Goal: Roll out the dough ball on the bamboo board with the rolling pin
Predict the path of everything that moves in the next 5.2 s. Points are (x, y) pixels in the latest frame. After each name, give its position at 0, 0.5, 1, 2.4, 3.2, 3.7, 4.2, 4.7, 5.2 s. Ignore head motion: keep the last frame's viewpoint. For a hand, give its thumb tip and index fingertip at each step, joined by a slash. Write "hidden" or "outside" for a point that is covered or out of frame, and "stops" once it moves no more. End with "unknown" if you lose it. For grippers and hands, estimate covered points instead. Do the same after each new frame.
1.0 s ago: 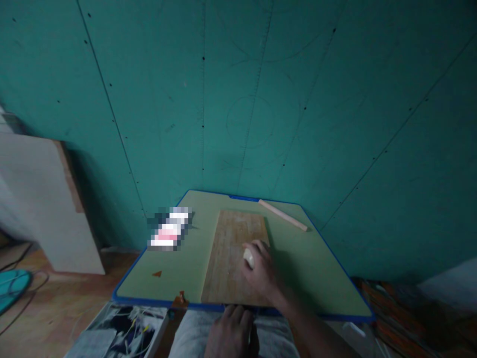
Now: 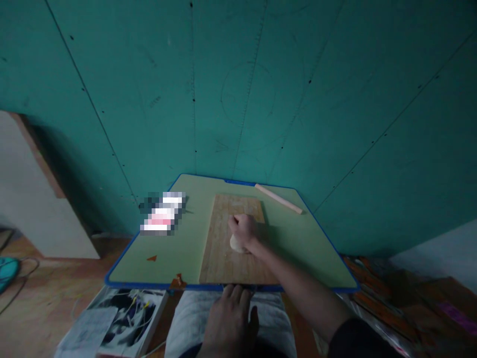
pale dough ball: (238, 244) (241, 229) (240, 235) (238, 235) (242, 249) (242, 252) (233, 236) (233, 211) (247, 236)
right hand: (229, 219)/(233, 232) (243, 212)/(242, 220) (241, 232)/(230, 231) (229, 210)/(230, 224) (241, 241)/(235, 238) (233, 252)/(236, 255) (227, 230)/(229, 239) (234, 197)/(230, 205) (250, 233)/(252, 224)

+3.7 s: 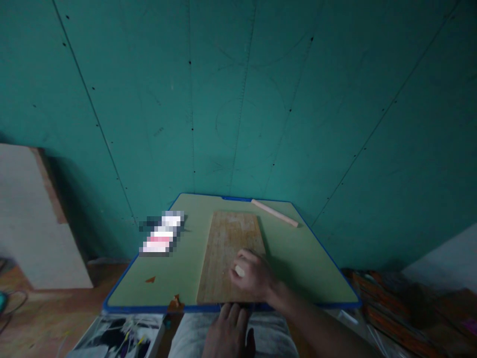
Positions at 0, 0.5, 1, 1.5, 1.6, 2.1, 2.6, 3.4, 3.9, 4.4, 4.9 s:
pale dough ball: (240, 270) (231, 253) (231, 227) (244, 252) (243, 251) (238, 259) (235, 264) (232, 242) (234, 236) (233, 261) (240, 275)
right hand: (231, 270)/(234, 273) (225, 247)/(228, 256) (231, 213)/(228, 222) (247, 249)/(249, 239) (240, 249)/(241, 239) (237, 261)/(232, 262) (233, 260)/(231, 264) (228, 223)/(226, 232) (235, 238)/(232, 228) (229, 260)/(225, 257) (235, 268)/(237, 275)

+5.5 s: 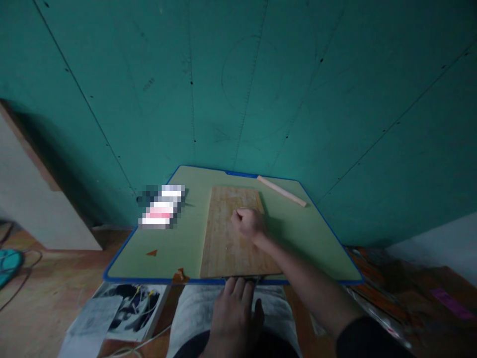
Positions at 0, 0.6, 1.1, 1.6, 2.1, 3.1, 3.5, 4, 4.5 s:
pale dough ball: (239, 217) (239, 208) (251, 222) (233, 249) (230, 236) (225, 218) (233, 215) (228, 229) (232, 238)
left hand: (250, 300)/(255, 294) (242, 301)/(250, 294) (240, 299)/(248, 294) (240, 301)/(253, 289) (240, 302)/(250, 297) (243, 298)/(250, 294) (240, 296)/(249, 293) (240, 298)/(250, 293) (243, 298)/(251, 294)
right hand: (233, 214)/(237, 226) (236, 191)/(234, 202) (250, 228)/(250, 218) (222, 253)/(224, 247) (224, 261)/(212, 264) (217, 191)/(217, 205) (229, 197)/(223, 205) (227, 229)/(222, 229) (223, 234)/(228, 244)

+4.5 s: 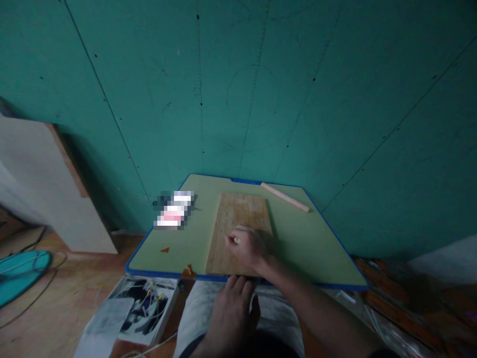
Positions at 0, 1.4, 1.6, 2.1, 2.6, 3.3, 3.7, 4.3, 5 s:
pale dough ball: (236, 241) (247, 212) (249, 218) (238, 229) (244, 252) (238, 230) (239, 230) (244, 237) (248, 248)
left hand: (246, 299)/(254, 295) (245, 300)/(253, 297) (245, 299)/(253, 296) (245, 299)/(254, 295) (247, 301)/(255, 296) (253, 305)/(256, 295) (248, 303)/(253, 292) stops
right hand: (228, 237)/(232, 246) (260, 189)/(246, 203) (254, 197)/(248, 212) (234, 233)/(231, 221) (234, 230)/(239, 243) (228, 213)/(229, 218) (228, 210)/(231, 217) (247, 238)/(241, 240) (242, 253)/(236, 240)

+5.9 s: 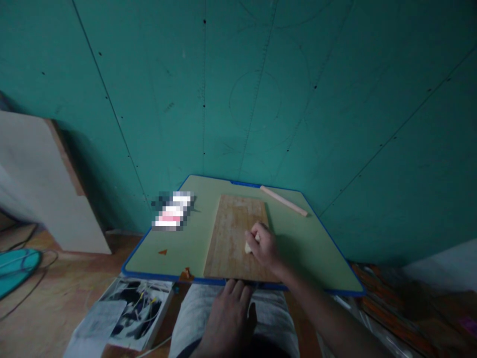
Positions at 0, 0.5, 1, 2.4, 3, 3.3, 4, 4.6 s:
pale dough ball: (251, 243) (248, 246) (246, 243) (246, 248) (259, 262) hidden hidden hidden
left hand: (244, 305)/(252, 301) (245, 304)/(252, 300) (250, 309)/(254, 301) (241, 308)/(249, 300) (243, 307)/(251, 302) (246, 312)/(255, 295) (251, 316)/(256, 308) (248, 316)/(253, 308)
right hand: (247, 233)/(250, 240) (239, 245)/(239, 235) (227, 216)/(231, 210) (244, 251)/(243, 246) (256, 257)/(251, 258) (240, 267)/(235, 270) (223, 208)/(224, 215) (243, 193)/(240, 198)

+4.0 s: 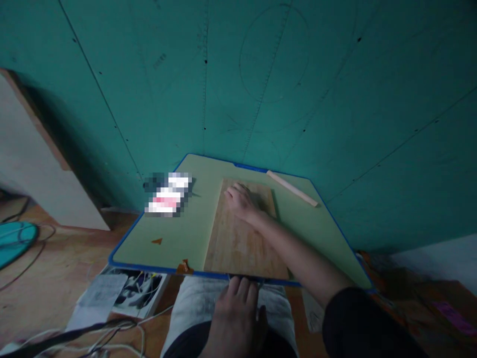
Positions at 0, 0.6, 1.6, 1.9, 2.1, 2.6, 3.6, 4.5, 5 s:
pale dough ball: hidden hidden hidden hidden (242, 245) (274, 230) (272, 227) (244, 215) (251, 234)
left hand: (253, 306)/(259, 299) (249, 303)/(254, 297) (247, 301)/(255, 293) (247, 301)/(256, 289) (247, 303)/(255, 290) (244, 299)/(253, 291) (243, 299)/(252, 289) (255, 223)/(243, 202) (261, 219)/(263, 228)
right hand: (225, 193)/(226, 200) (247, 177)/(243, 182) (234, 184)/(234, 185) (216, 222)/(218, 225) (236, 247)/(233, 247) (279, 213)/(273, 212) (270, 202)/(276, 218) (310, 199)/(265, 193) (314, 197)/(275, 191)

